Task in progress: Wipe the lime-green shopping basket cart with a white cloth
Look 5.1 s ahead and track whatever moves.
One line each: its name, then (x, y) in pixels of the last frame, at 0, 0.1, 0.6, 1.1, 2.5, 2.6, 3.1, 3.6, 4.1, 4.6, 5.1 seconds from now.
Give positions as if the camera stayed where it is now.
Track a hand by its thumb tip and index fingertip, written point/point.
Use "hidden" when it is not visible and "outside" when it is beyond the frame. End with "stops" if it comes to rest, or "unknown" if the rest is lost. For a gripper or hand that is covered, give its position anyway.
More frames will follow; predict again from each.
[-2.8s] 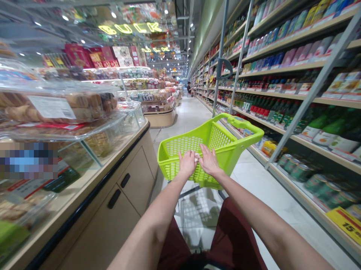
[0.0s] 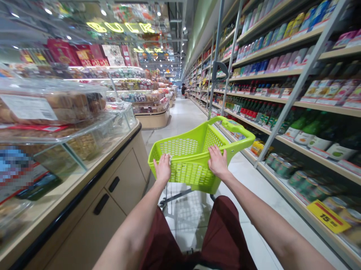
small white cloth: (170, 159) (170, 159) (177, 157) (183, 160) (223, 141) (214, 145) (228, 139) (207, 148) (193, 151) (189, 162) (172, 163)
left hand: (169, 164)/(172, 155) (168, 163)/(171, 155) (176, 163)/(180, 154) (186, 165)/(182, 152) (186, 170)/(182, 156) (186, 170)/(182, 156) (185, 171)/(182, 156) (180, 171)/(177, 157) (180, 172)/(178, 157) (172, 173)/(169, 158) (159, 184)/(155, 170)
right hand: (211, 159)/(208, 149) (209, 160)/(206, 150) (207, 164)/(203, 153) (185, 164)/(182, 154) (223, 151)/(218, 145) (216, 154)/(212, 148) (228, 149)/(224, 142) (211, 155)/(207, 148) (196, 159)/(190, 153) (191, 173)/(185, 169) (176, 174)/(169, 169)

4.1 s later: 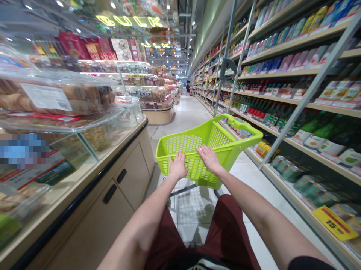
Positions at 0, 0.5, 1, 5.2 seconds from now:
small white cloth: (200, 149) (195, 159) (178, 159) (233, 146)
left hand: (186, 168)/(184, 154) (178, 169)/(175, 154) (165, 178)/(161, 164) unknown
right hand: (203, 156)/(197, 150) (196, 170)/(191, 165) (182, 170)/(175, 165) (238, 157)/(233, 149)

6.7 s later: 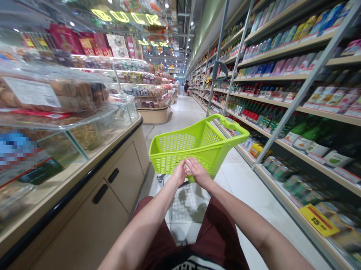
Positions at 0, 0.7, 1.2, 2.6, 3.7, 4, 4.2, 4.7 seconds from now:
small white cloth: (187, 165) (181, 155) (171, 158) (206, 143) (190, 153) (192, 154) (183, 160) (180, 164)
left hand: (186, 159)/(190, 161) (175, 174)/(175, 162) (166, 174)/(166, 161) (164, 168)/(164, 154) (178, 180)/(175, 162) (170, 181)/(169, 164) (171, 180)/(170, 164) (171, 179)/(173, 163)
right hand: (192, 171)/(186, 162) (182, 166)/(176, 162) (171, 170)/(166, 167) (204, 152)/(200, 147) (188, 161)/(183, 158) (190, 160)/(187, 156) (181, 168)/(176, 163) (180, 179)/(175, 173)

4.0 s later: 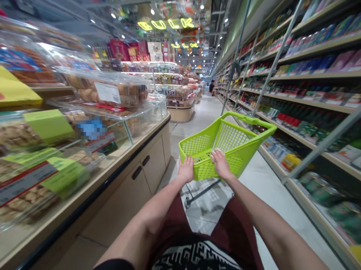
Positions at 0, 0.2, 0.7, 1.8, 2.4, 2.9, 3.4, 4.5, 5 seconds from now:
lime-green shopping basket cart: (222, 149) (222, 149) (221, 147) (216, 145) stops
small white cloth: (215, 153) (206, 157) (202, 161) (203, 157) (195, 164) (201, 161) (199, 166) (198, 167) (206, 150)
right hand: (213, 158)/(210, 154) (203, 164)/(199, 159) (201, 174)/(197, 167) (205, 166)/(202, 156) (199, 170)/(194, 162) (203, 170)/(198, 162) (199, 177)/(195, 171) (198, 177)/(194, 171) (208, 161)/(201, 154)

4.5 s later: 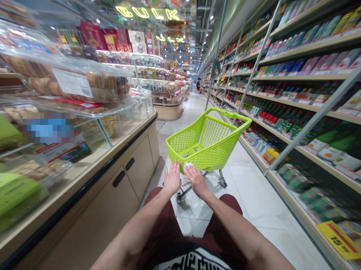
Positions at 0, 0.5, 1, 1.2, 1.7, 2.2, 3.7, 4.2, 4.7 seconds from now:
small white cloth: (188, 167) (196, 149) (203, 154) (210, 155) (216, 155) (212, 156) (201, 154) (187, 161) (194, 159)
left hand: (179, 178)/(179, 163) (185, 172)/(186, 156) (198, 178)/(199, 162) (203, 178)/(204, 161) (198, 173)/(199, 158) (192, 171)/(193, 156) (178, 173)/(177, 158) (177, 180)/(177, 164) (183, 183)/(183, 166)
right hand: (189, 178)/(184, 171) (198, 160)/(191, 153) (208, 162)/(200, 154) (214, 162)/(206, 154) (216, 160)/(211, 153) (211, 164)/(207, 157) (200, 164)/(196, 157) (187, 173)/(183, 168) (194, 172)/(190, 165)

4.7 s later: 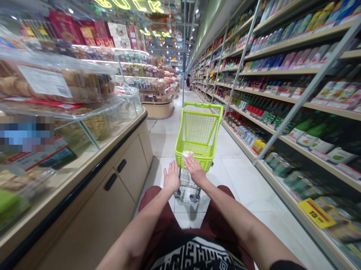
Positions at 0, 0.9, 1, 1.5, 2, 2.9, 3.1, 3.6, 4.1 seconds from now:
small white cloth: (187, 155) (200, 165) (202, 160) (208, 161) (210, 154) (192, 154) (191, 155) (205, 149) (207, 155)
left hand: (178, 179)/(176, 163) (190, 179)/(192, 163) (191, 179)/(192, 163) (195, 182)/(197, 166) (186, 167)/(187, 153) (193, 153)/(195, 153) (188, 149)/(195, 156) (186, 163)/(181, 151) (182, 165)/(184, 153)
right hand: (188, 168)/(183, 161) (201, 177)/(196, 170) (204, 173)/(200, 165) (210, 172)/(206, 164) (211, 162)/(207, 155) (198, 158)/(193, 149) (189, 169)/(188, 156) (207, 153)/(202, 149) (210, 161)/(205, 155)

